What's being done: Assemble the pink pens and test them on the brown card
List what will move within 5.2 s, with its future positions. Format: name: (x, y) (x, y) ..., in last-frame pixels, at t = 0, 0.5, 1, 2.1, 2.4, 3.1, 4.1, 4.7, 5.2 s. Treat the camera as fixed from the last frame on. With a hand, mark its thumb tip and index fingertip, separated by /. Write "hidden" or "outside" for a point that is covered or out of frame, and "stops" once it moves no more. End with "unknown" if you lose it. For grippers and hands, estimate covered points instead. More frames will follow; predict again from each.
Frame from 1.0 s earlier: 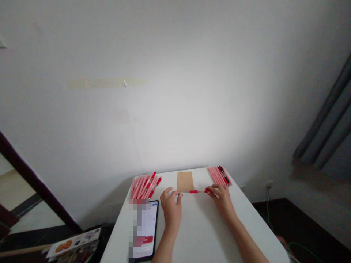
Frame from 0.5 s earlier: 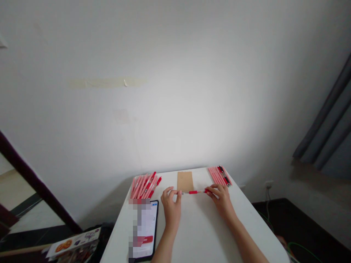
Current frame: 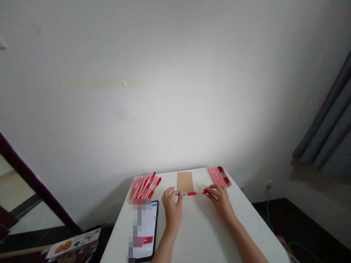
left hand: (182, 192)/(180, 196) (184, 194)/(183, 196) (184, 194)/(184, 196) (184, 196)/(185, 196) (184, 195)/(185, 195) (186, 195)/(186, 196) stops
right hand: (207, 192)/(204, 190) (207, 192)/(204, 190) (206, 192)/(203, 191) (205, 194)/(203, 195) (202, 197)/(201, 195) (203, 195)/(201, 197) (202, 198)/(202, 197) (202, 196)/(201, 198) (202, 196)/(202, 201)

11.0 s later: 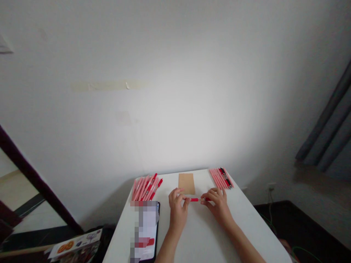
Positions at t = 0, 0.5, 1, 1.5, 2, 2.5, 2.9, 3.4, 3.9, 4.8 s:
pink pen with red grip and red top: (201, 199) (200, 200) (200, 200) (201, 198) (203, 198) (208, 194) (214, 195) stops
left hand: (188, 198)/(188, 201) (188, 198)/(187, 202) (188, 198)/(187, 202) (188, 198)/(187, 199) (190, 199)/(189, 199) (194, 203)/(192, 198) (192, 204)/(190, 194) stops
right hand: (202, 200)/(201, 199) (201, 199)/(201, 199) (201, 201)/(201, 199) (202, 199)/(203, 196) (205, 199)/(206, 197) (216, 188)/(213, 188) (227, 184)/(223, 193) (229, 184)/(224, 192) (227, 184)/(222, 192) (228, 184)/(223, 189)

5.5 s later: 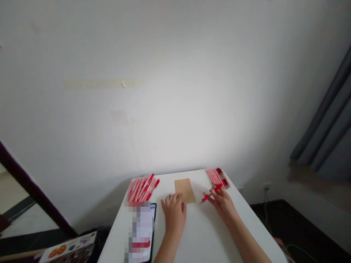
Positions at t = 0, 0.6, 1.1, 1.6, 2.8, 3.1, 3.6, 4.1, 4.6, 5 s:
pink pen with red grip and red top: (211, 194) (211, 192) (213, 196) (211, 195) (209, 197) (207, 198) stops
brown card: (184, 191) (187, 195) (192, 198) (198, 206) stops
left hand: (182, 203)/(183, 195) (184, 205)/(188, 199) (186, 204)/(185, 199) (188, 208)/(187, 201) (188, 209)/(186, 199) (190, 209)/(187, 199) (191, 210)/(188, 202) stops
right hand: (213, 191)/(215, 185) (209, 189)/(206, 190) (205, 195)/(207, 195) (202, 196)/(202, 195) (200, 198)/(200, 199) (199, 200)/(199, 200) stops

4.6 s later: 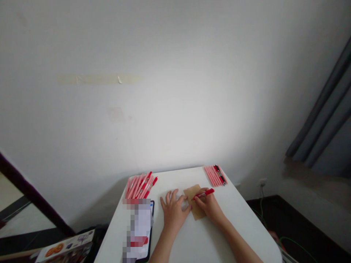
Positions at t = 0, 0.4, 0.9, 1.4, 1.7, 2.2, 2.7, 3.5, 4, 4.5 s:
pink pen with red grip and red top: (203, 194) (203, 195) (203, 195) (204, 194) (205, 193) (206, 193) (208, 191) stops
brown card: (196, 202) (196, 202) (196, 202) (196, 202) (196, 202) (196, 202) (196, 201) (187, 190) (182, 186) (181, 181)
left hand: (190, 206)/(187, 199) (189, 206)/(187, 199) (189, 206)/(186, 199) (189, 206)/(186, 199) (190, 206)/(187, 199) (190, 206)/(186, 198) (187, 204)/(185, 195) (181, 201)/(180, 193) (177, 198)/(176, 190) (176, 193)/(175, 186)
right hand: (196, 197)/(196, 197) (195, 198)/(195, 197) (196, 197)/(195, 198) (197, 196)/(197, 197) (198, 196)/(197, 198) (198, 195)/(198, 197) (200, 191)/(199, 191) stops

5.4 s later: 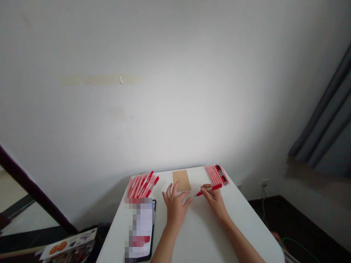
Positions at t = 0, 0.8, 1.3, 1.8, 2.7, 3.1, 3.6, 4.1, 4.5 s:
pink pen with red grip and red top: (208, 190) (206, 193) (213, 194) (212, 193) (203, 193) (199, 199) (197, 198) (193, 194) (193, 194)
left hand: (189, 198)/(189, 192) (191, 203)/(193, 202) (188, 205)/(189, 198) (189, 204)/(189, 199) (186, 199)/(188, 189) (185, 197)/(188, 194) (184, 195)/(186, 193) (179, 194)/(182, 191) (180, 193)/(182, 190)
right hand: (202, 190)/(200, 193) (211, 185)/(206, 188) (224, 181)/(219, 192) (225, 181)/(219, 190) (201, 194)/(197, 189) (197, 200)/(194, 197) (198, 199)/(194, 196) (200, 197)/(196, 194) (202, 196)/(198, 195)

